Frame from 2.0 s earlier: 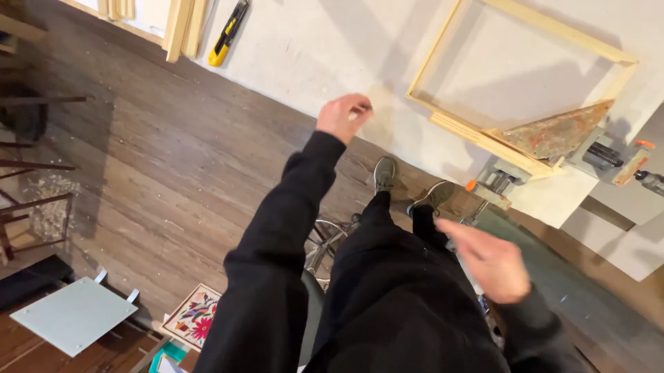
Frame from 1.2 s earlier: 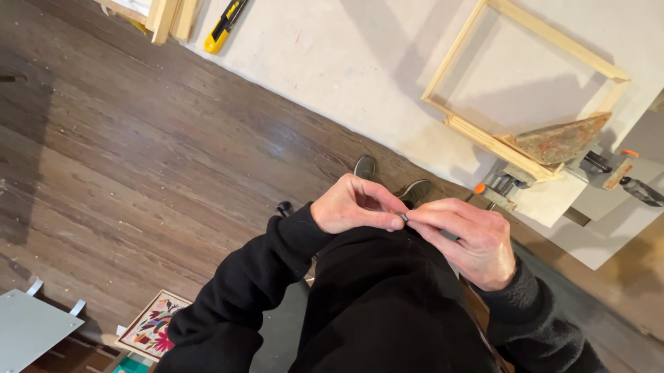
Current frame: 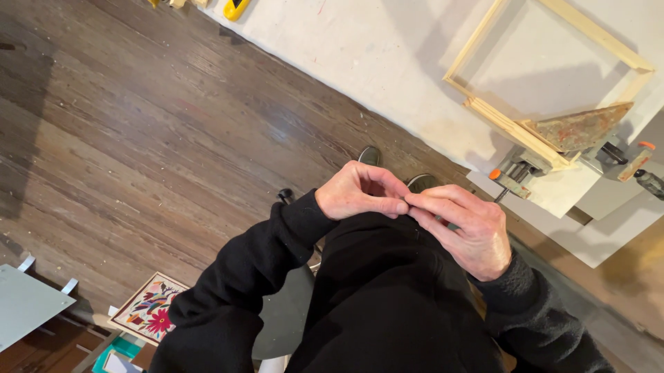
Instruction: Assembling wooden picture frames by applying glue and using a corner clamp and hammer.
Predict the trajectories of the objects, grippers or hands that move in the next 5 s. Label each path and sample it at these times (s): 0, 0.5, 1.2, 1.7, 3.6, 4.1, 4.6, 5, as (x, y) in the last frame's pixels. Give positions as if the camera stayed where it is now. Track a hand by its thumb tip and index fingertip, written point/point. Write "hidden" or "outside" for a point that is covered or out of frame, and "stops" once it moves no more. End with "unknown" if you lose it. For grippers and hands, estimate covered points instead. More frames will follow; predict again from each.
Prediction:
wooden-handled hammer: hidden hidden hidden hidden hidden (643, 241) (587, 223) (586, 228)
small stack of metal V-nails: (404, 202) (411, 215) hidden hidden (380, 53) stops
slim metal nail-setting tool: (446, 223) (459, 227) (448, 219) (478, 224) hidden hidden hidden hidden
left hand: (397, 206)/(408, 195) (404, 214)/(413, 212) (409, 171)/(414, 165) (400, 82)/(405, 70) (576, 181)/(586, 176) (569, 177)/(571, 176) (561, 174)/(566, 170) (559, 175)/(564, 170)
right hand: (415, 215)/(412, 194) (424, 222)/(419, 209) (460, 215)/(458, 212) (508, 230)/(500, 225) unknown

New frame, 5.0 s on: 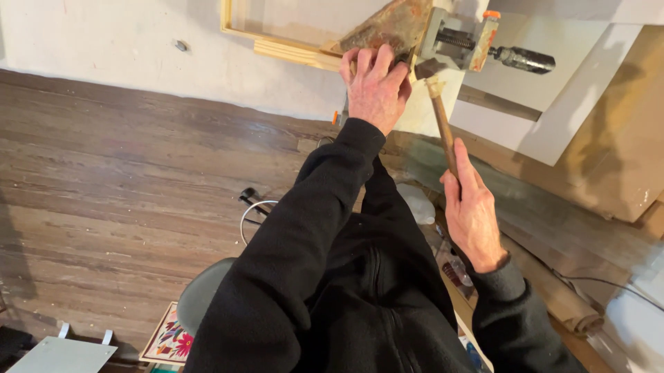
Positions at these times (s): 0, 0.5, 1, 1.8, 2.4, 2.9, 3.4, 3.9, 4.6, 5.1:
wooden-handled hammer: (442, 120) (464, 125) (501, 175) (427, 135) (450, 134) (433, 126) (457, 134) (522, 101) outside outside
black clamp screw handle: (526, 60) (526, 60) (526, 60) (526, 60) (526, 60) (526, 60) (526, 60) (526, 60) (526, 60) (494, 66)
black clamp screw handle: hidden hidden hidden hidden hidden hidden hidden hidden (362, 143) (337, 169)
left hand: (404, 78)/(402, 71) (403, 73)/(401, 71) (404, 89)/(408, 17) (396, 87)/(400, 16) (397, 85)/(400, 13) (394, 85)/(398, 11) (397, 85)/(399, 12) (397, 96)/(408, 40) (392, 163)/(372, 166) (351, 159)/(341, 175)
right hand: (449, 177)/(463, 137) (462, 184)/(481, 145) (469, 220)/(476, 199) (437, 177)/(443, 173) (441, 181)/(446, 174) (438, 177)/(445, 172) (444, 176)/(450, 173) (515, 156)/(509, 149) unknown

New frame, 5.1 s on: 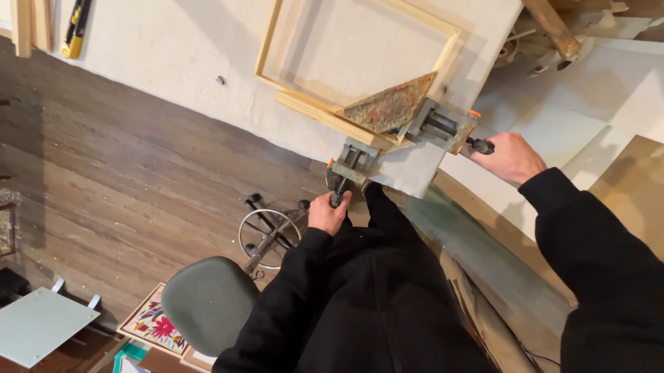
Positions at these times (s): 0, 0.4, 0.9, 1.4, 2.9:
black clamp screw handle: (490, 149) (486, 143) (500, 154) (501, 145) (495, 135)
left hand: (350, 195)/(338, 205) (346, 198)/(337, 209) (350, 207)/(341, 204) (330, 204)/(337, 202) (347, 206)/(323, 189)
right hand: (473, 156)/(487, 160) (475, 145)/(489, 141) (502, 136)/(499, 155) (496, 153)/(499, 145) (506, 155)/(535, 131)

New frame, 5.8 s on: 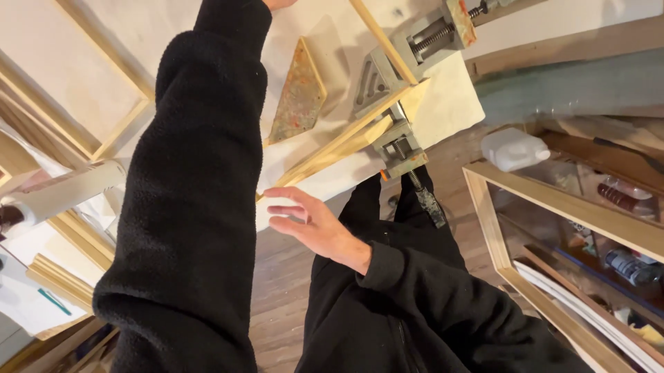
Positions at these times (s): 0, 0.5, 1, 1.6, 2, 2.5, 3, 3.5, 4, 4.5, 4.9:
rectangular wooden picture frame: (303, 88) (315, 87) (311, 78) (308, 67) (306, 65) (306, 64) (308, 67) (306, 70) (297, 75) stops
paint-stained triangular plate: (298, 93) (298, 93) (298, 93) (333, 68) (366, 52) (378, 60) (379, 67) (374, 85) stops
right hand: (273, 224)/(266, 196) (274, 205)/(262, 187) (294, 216)/(286, 219) outside outside outside outside (407, 100)/(350, 77) (405, 97)/(354, 84) (401, 96)/(351, 83) (399, 97)/(355, 81)

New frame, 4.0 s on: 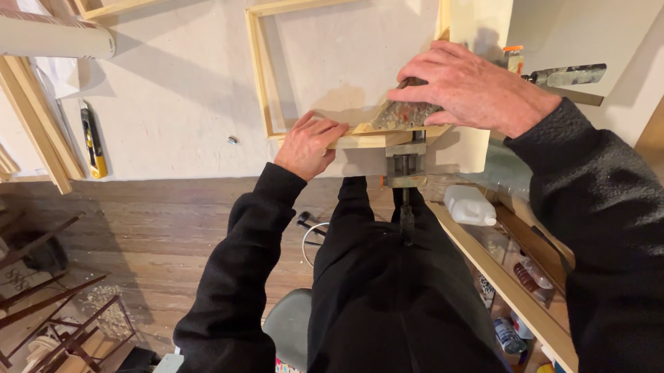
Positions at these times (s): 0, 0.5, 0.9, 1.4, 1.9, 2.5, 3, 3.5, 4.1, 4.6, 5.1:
paint-stained triangular plate: (407, 107) (403, 109) (407, 107) (406, 102) (417, 79) stops
short wooden molding strip: (361, 140) (359, 141) (363, 140) (384, 138) (388, 136) (390, 141) (387, 137) (390, 135) stops
left hand: (329, 154)/(345, 128) (329, 154)/(345, 127) (334, 152)/(346, 135) (381, 158)/(409, 136) (388, 152)/(404, 137) (392, 154)/(406, 139) (393, 150)/(406, 136) (392, 150)/(405, 136) (423, 151)/(447, 106) (432, 147)/(446, 101) (430, 148)/(444, 106)
right hand: (431, 130)/(393, 97) (426, 127)/(391, 95) (425, 127)/(395, 95) (422, 125)/(392, 93) (431, 197)/(443, 185) (412, 231)/(407, 224) (408, 225)/(390, 219) (413, 226)/(394, 226) (485, 22)/(484, 9) outside outside

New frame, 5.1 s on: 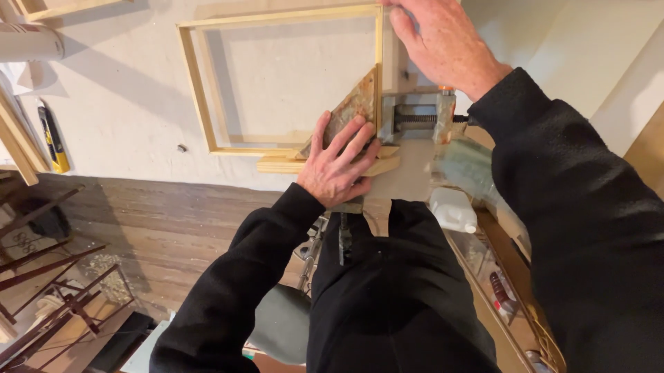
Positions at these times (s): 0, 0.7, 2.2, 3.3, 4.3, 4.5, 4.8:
black clamp screw handle: (487, 132) (487, 132) (502, 122) (500, 115) (491, 119) (492, 115) (482, 121)
right hand: (395, 14)/(391, 7) (405, 15)/(389, 7) (509, 116)/(510, 110) (507, 114)/(500, 106) (473, 123)/(495, 112) (484, 119)/(497, 119) (476, 131)/(496, 129)

